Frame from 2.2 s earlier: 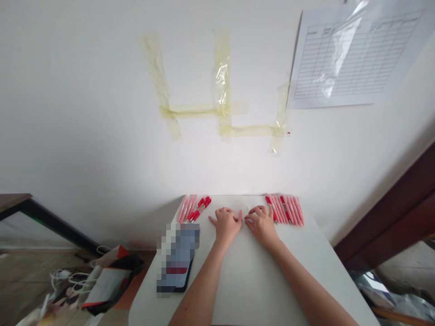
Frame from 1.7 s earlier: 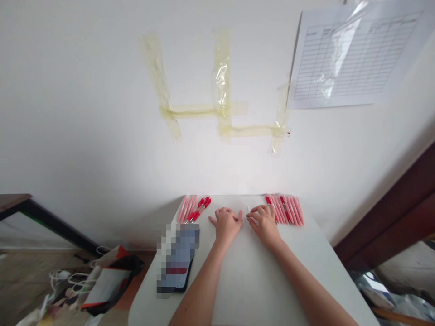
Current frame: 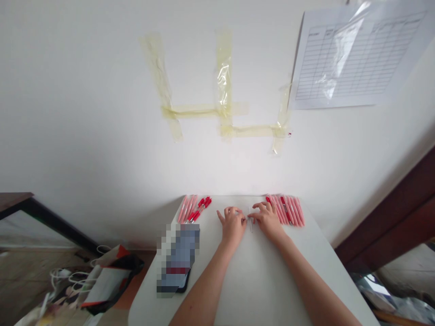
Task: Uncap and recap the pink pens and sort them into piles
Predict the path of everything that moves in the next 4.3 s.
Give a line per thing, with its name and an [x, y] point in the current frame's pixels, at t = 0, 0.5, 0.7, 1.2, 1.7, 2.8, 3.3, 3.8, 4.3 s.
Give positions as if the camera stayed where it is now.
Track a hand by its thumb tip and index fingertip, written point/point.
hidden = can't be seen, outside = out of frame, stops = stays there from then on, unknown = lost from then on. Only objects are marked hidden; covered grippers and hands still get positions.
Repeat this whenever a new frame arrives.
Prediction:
thin white pen refill: [251, 222] [250, 222] [249, 223] [249, 223] [250, 221] [255, 210] [253, 210] [251, 212] [259, 209]
right hand: [256, 216]/[247, 215] [257, 217]/[250, 218] [257, 216]/[251, 218] [258, 215]/[251, 215] [258, 214]/[253, 216] [266, 210]/[261, 208] [266, 211]/[261, 209] [262, 213]/[255, 209] [268, 211]/[262, 208]

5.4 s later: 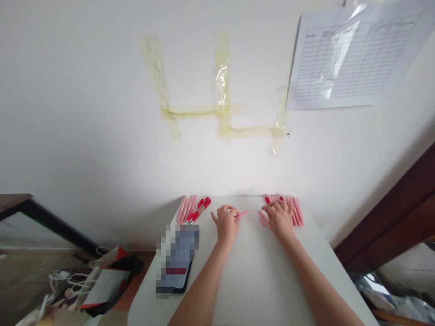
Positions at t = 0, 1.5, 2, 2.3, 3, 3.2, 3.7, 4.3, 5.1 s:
thin white pen refill: [254, 212] [251, 215] [237, 205] stops
pink pen cap: [262, 221] [262, 221] [262, 221] [262, 221] [261, 221] [259, 221] [256, 224] [254, 224] [249, 214]
left hand: [238, 218]/[240, 215] [246, 219]/[245, 217] [234, 213]/[233, 217] [234, 217]/[232, 218] [235, 216]/[233, 217] [236, 217]/[234, 215] [250, 224]/[251, 219] [253, 225]/[252, 225] [241, 221]/[252, 212]
right hand: [268, 210]/[263, 209] [260, 214]/[255, 207] [268, 211]/[264, 209] [266, 214]/[264, 213] [263, 219]/[263, 221] [262, 219]/[262, 221] [263, 217]/[260, 218] [262, 217]/[259, 215] [258, 218]/[254, 218]

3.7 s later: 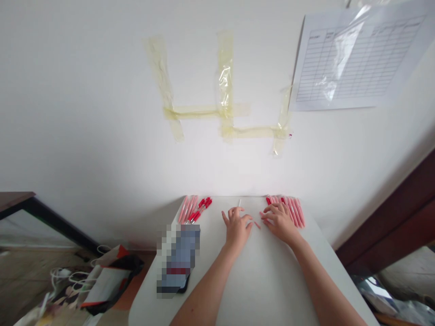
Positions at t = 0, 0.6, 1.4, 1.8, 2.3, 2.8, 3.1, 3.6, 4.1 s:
pink pen cap: [257, 225] [255, 225] [250, 214] [248, 215] [245, 219] [246, 220] [248, 219] stops
left hand: [251, 225]/[252, 220] [254, 225]/[253, 225] [242, 221]/[253, 213] [245, 219]/[252, 215] [247, 220]/[249, 220] [248, 220]/[249, 221] stops

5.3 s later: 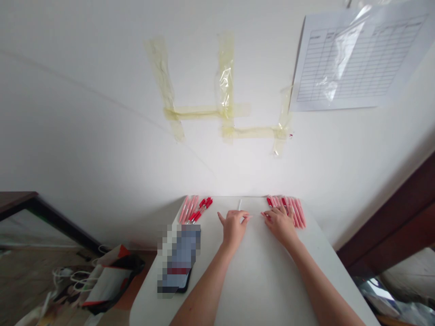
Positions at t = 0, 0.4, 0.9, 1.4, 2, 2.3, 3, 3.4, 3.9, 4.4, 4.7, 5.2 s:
pink pen cap: [247, 216] [245, 216] [246, 216] [245, 215] [245, 215] [245, 213] [250, 212] [257, 206] [259, 204] [258, 211] [258, 211] [258, 214]
pink pen barrel: [266, 215] [269, 210] [264, 212] [261, 211] [257, 213] [255, 215] [254, 218] [257, 214] [260, 209] [266, 213] [266, 213] [264, 209]
left hand: [248, 219]/[250, 215] [247, 218]/[249, 214] [248, 220]/[250, 215] [245, 218]/[248, 213] [244, 216]/[247, 211] [243, 213]/[245, 208] [244, 215]/[246, 208] [240, 218]/[239, 215] [236, 214]/[236, 214] stops
right hand: [266, 216]/[264, 216] [268, 212]/[263, 202] [269, 213]/[270, 209] [267, 212]/[270, 209] [265, 213]/[266, 209] [260, 218]/[258, 215] [254, 222]/[255, 221] [258, 217]/[259, 214] [263, 214]/[261, 209] [269, 214]/[265, 211] [269, 215]/[265, 210] [269, 212]/[267, 208]

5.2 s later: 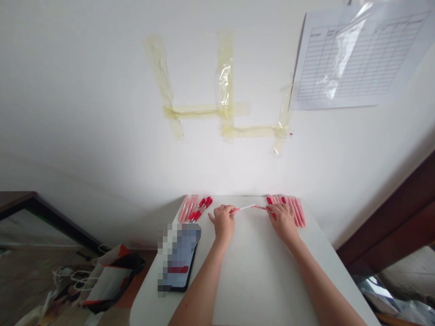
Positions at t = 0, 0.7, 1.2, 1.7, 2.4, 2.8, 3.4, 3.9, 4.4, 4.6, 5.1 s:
pink pen cap: [258, 214] [257, 218] [259, 219] [259, 219] [250, 218] [246, 216] stops
pink pen barrel: [264, 208] [263, 213] [269, 208] [270, 206] [267, 208] [263, 215] [258, 218] stops
left hand: [233, 213]/[236, 211] [240, 219]/[241, 213] [255, 223]/[263, 220] [255, 222]/[262, 219] [251, 219]/[252, 220] [245, 217]/[247, 217] [247, 216]/[248, 216] [245, 217]/[244, 213] [246, 216]/[246, 216] [246, 215]/[246, 215] [243, 216]/[246, 208]
right hand: [269, 211]/[267, 208] [268, 214]/[265, 213] [273, 211]/[271, 207] [275, 210]/[272, 207] [272, 210]/[270, 207] [268, 215]/[265, 213] [262, 218]/[259, 216] stops

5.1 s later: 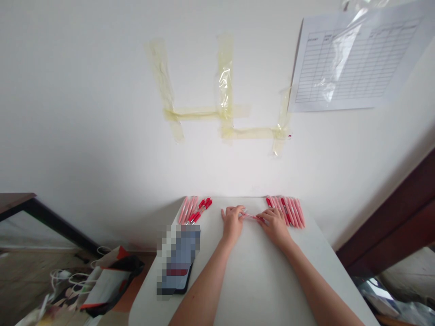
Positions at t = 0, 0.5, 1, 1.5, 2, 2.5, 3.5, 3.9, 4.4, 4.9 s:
thin white pen refill: [245, 214] [244, 213] [242, 214] [245, 210] [247, 211] [249, 213] [248, 213] [250, 213] [243, 208] [243, 205]
pink pen grip section: hidden hidden [238, 220] [237, 215] [238, 214] [241, 214] [240, 213] [242, 213] [235, 210] [234, 210]
pink pen barrel: [254, 217] [267, 207] [269, 205] [265, 206] [262, 209] [260, 213] [260, 212] [261, 213] [262, 209] [268, 205]
left hand: [243, 218]/[245, 209] [242, 219]/[244, 209] [237, 222]/[238, 220] [237, 216]/[239, 215] [239, 216]/[241, 214] [242, 216]/[244, 215] [241, 214]/[244, 214] [243, 215]/[246, 215] [234, 212]/[238, 210] [236, 211]/[239, 210]
right hand: [259, 219]/[256, 217] [268, 210]/[265, 208] [270, 209]/[268, 209] [269, 210]/[266, 206] [268, 211]/[264, 208] [264, 214]/[260, 210] [266, 212]/[262, 209] [263, 214]/[259, 210] [266, 212]/[263, 210] [269, 209]/[267, 207]

